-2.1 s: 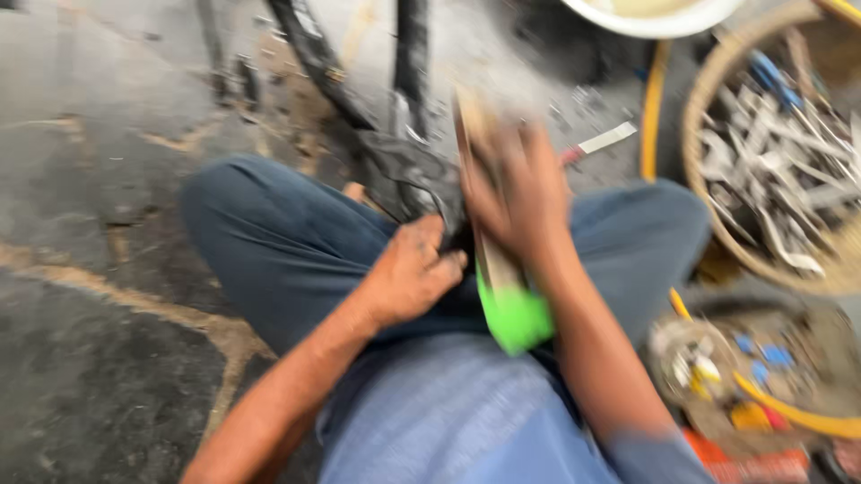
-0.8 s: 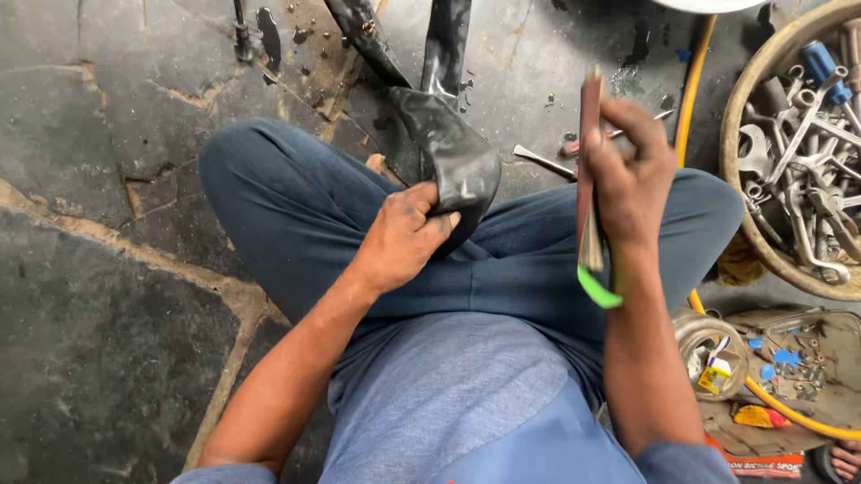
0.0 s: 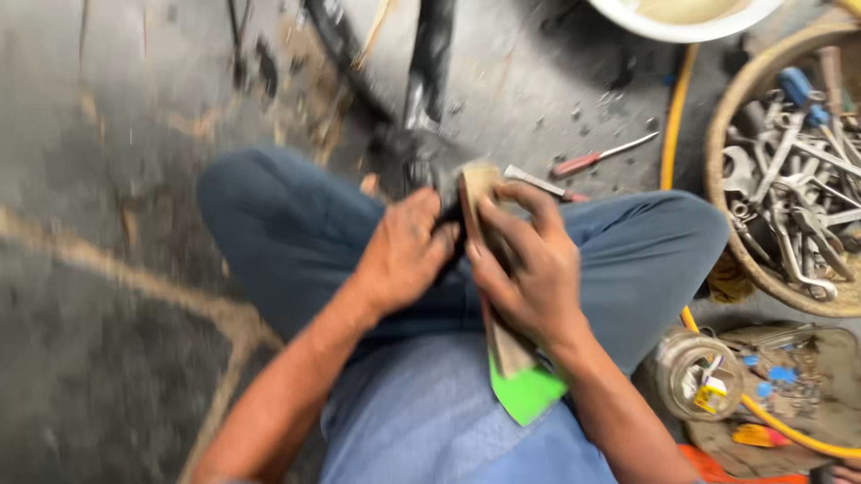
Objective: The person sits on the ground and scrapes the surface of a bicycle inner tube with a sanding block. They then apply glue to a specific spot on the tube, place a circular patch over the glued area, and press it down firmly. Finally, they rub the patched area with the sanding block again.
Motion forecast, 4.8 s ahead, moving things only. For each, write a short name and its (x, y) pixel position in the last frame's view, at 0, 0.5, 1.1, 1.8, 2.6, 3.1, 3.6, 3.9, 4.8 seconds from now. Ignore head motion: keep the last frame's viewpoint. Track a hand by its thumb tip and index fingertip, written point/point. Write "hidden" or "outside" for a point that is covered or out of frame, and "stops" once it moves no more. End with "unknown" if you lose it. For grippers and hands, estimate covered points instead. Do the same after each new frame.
black bicycle inner tube: (428, 159) (430, 167) (433, 163) (448, 156) (426, 181) (433, 175) (448, 162) (443, 177) (441, 196)
wooden sanding block with green-backed sandpaper: (500, 289) (497, 271) (506, 139) (536, 269) (527, 152) (541, 216) (540, 257) (538, 133) (509, 122)
left hand: (451, 231)/(442, 218) (459, 236)/(442, 228) (468, 243)/(453, 234) (455, 230)/(434, 223) (444, 250)/(429, 234) (447, 241)/(430, 233) (458, 241)/(444, 213) (457, 250)/(440, 229) (460, 276)/(447, 234)
right hand: (488, 200)/(494, 171) (476, 203)/(487, 178) (500, 90)/(520, 67) (500, 211)/(510, 172) (510, 92)/(529, 57) (509, 151)/(524, 124) (517, 190)/(519, 148) (517, 97)/(539, 64) (506, 78)/(528, 46)

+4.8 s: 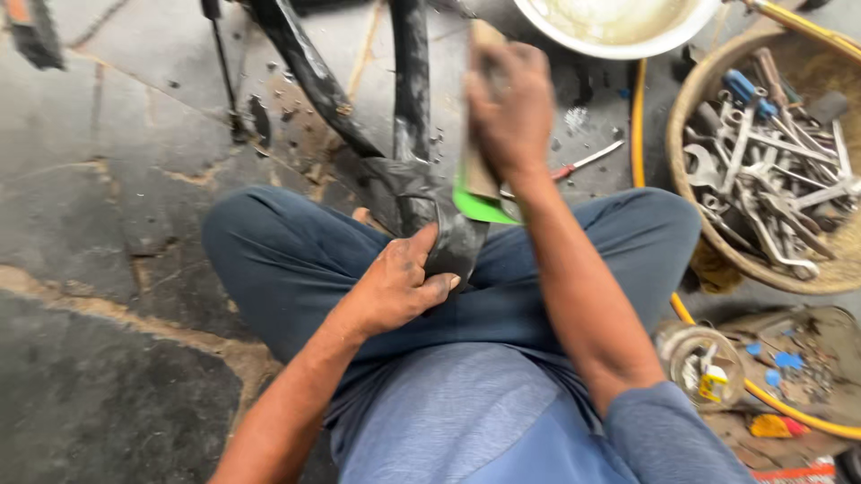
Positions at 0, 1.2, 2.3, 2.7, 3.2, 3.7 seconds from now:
black bicycle inner tube: (428, 202) (412, 172) (409, 174) (410, 183) (416, 167) (422, 158)
wooden sanding block with green-backed sandpaper: (484, 128) (483, 147) (497, 274) (518, 230) (510, 256) (495, 267)
left hand: (452, 276)/(437, 238) (444, 235)/(439, 229) (424, 229)/(403, 237) (425, 241)/(411, 221) (426, 238)/(431, 205) (431, 234)/(432, 199)
right hand: (476, 88)/(494, 58) (478, 102)/(498, 85) (466, 192)/(470, 169) (485, 163)/(487, 145) (485, 193)/(478, 167) (472, 198)/(472, 159)

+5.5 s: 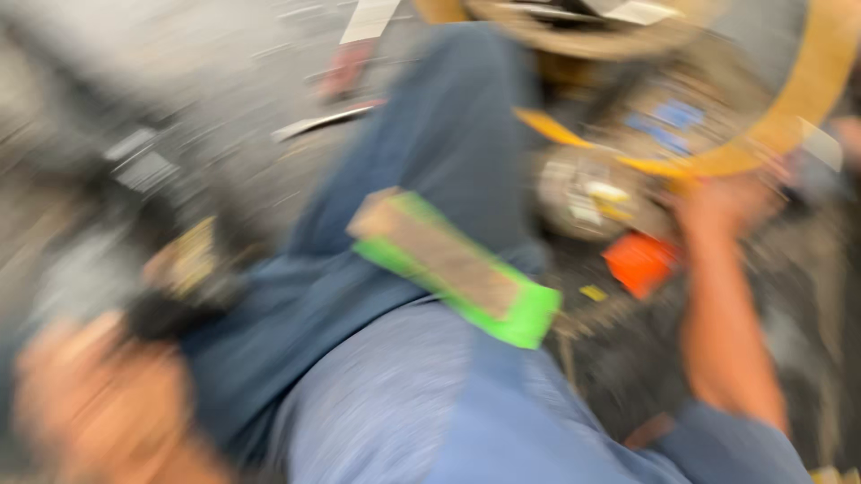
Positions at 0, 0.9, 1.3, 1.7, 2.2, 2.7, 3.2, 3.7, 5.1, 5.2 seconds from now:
black bicycle inner tube: (134, 235) (107, 302) (110, 297) (111, 307) (113, 311) (63, 358) (91, 309) (81, 313) (68, 333) (60, 335)
red and yellow glue tube: hidden hidden (175, 230) (125, 252) (145, 245) (254, 247) (279, 300) (272, 297) (255, 265) (250, 267)
left hand: (97, 331)/(81, 326) (130, 367)/(120, 311) (158, 367)/(148, 312) (163, 350)/(147, 307) (167, 376)/(144, 311) (137, 434)/(76, 346) (212, 370)/(198, 344) (202, 373)/(205, 350) (156, 391)/(229, 377) (146, 396)/(226, 378)
right hand: (669, 194)/(719, 177) (574, 54)/(576, 37) (228, 226)/(217, 218) (156, 265)/(152, 263) (183, 254)/(180, 247) (262, 254)/(252, 240) (299, 292)/(295, 274) (296, 286)/(271, 267) (236, 271)/(226, 233) (241, 278)/(229, 239)

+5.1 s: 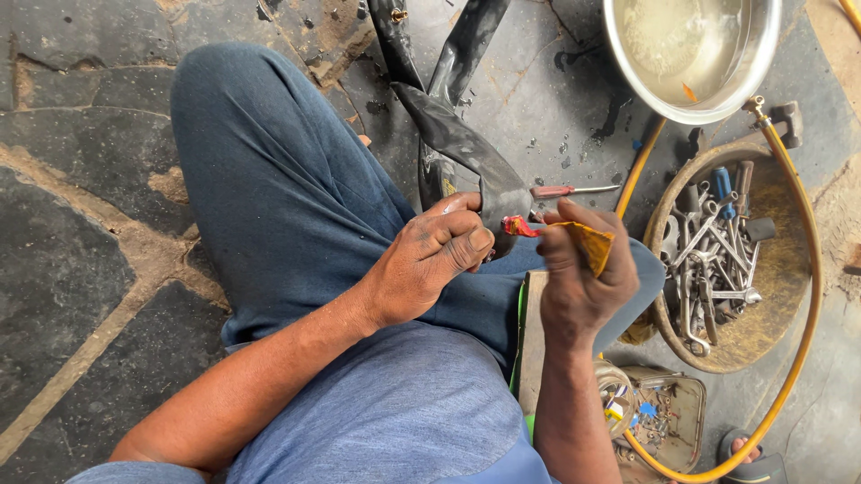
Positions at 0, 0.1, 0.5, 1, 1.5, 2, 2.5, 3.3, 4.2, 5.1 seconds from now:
red and yellow glue tube: (562, 237) (556, 234) (584, 224) (570, 224) (595, 249) (575, 246) (563, 234) (584, 232) (574, 237) (568, 296)
left hand: (489, 235)/(464, 268) (487, 231)/(463, 266) (486, 231)/(463, 266) (482, 231)/(464, 265) (470, 221)/(461, 256) (479, 226)/(462, 260) (478, 220)/(463, 251) (490, 232)/(490, 230) (488, 233)/(489, 235) (499, 262)/(490, 263)
right hand: (557, 229)/(567, 208) (550, 233)/(560, 211) (584, 213)/(572, 203) (565, 222)/(560, 214) (568, 239)/(572, 223) (531, 240)/(542, 211) (524, 231)/(532, 209) (540, 229)/(548, 207) (530, 225)/(542, 207) (508, 264)/(508, 248)

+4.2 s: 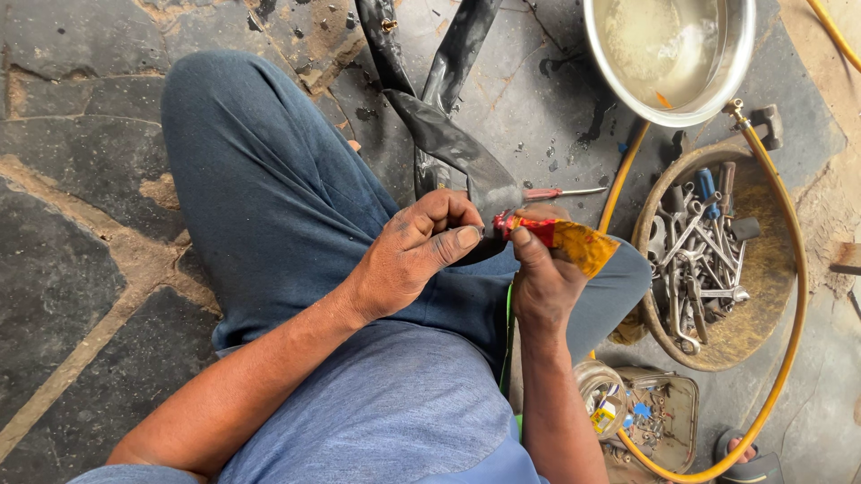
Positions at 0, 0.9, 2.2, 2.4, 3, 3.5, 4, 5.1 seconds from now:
black bicycle inner tube: (461, 155) (474, 163) (408, 90) (365, 52) (510, 197) (506, 196) (501, 188) (495, 193)
red and yellow glue tube: (558, 237) (541, 284) (667, 224) (676, 284) (629, 394) stops
left hand: (475, 235)/(477, 237) (488, 263)/(479, 265) (340, 157)/(314, 65) (268, 79)/outside (445, 298)/(472, 170) (444, 313)/(467, 183) (456, 295)/(455, 165) (454, 281)/(449, 160)
right hand: (517, 227)/(528, 210) (497, 266)/(497, 250) (634, 243)/(649, 232) (653, 294)/(675, 289) (553, 395)/(570, 285) (472, 402)/(483, 283) (501, 372)/(505, 257) (477, 362)/(488, 256)

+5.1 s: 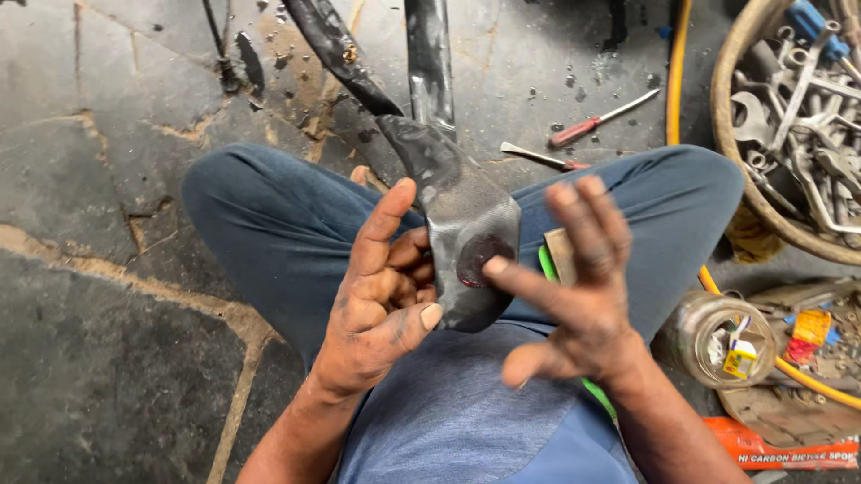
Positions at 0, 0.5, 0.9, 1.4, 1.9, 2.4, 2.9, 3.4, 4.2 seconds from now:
left hand: (435, 306)/(406, 179) (435, 307)/(405, 189) (439, 308)/(407, 185) (437, 306)/(413, 188) (440, 303)/(411, 190) (436, 301)/(407, 185) (432, 298)/(402, 186) (438, 302)/(413, 185) (454, 284)/(457, 242)
right hand: (494, 376)/(483, 257) (493, 383)/(485, 266) (482, 363)/(485, 248) (480, 356)/(490, 250) (476, 369)/(479, 266) (469, 362)/(476, 264) (473, 377)/(487, 272) (545, 232)/(503, 250) (510, 212)/(491, 222)

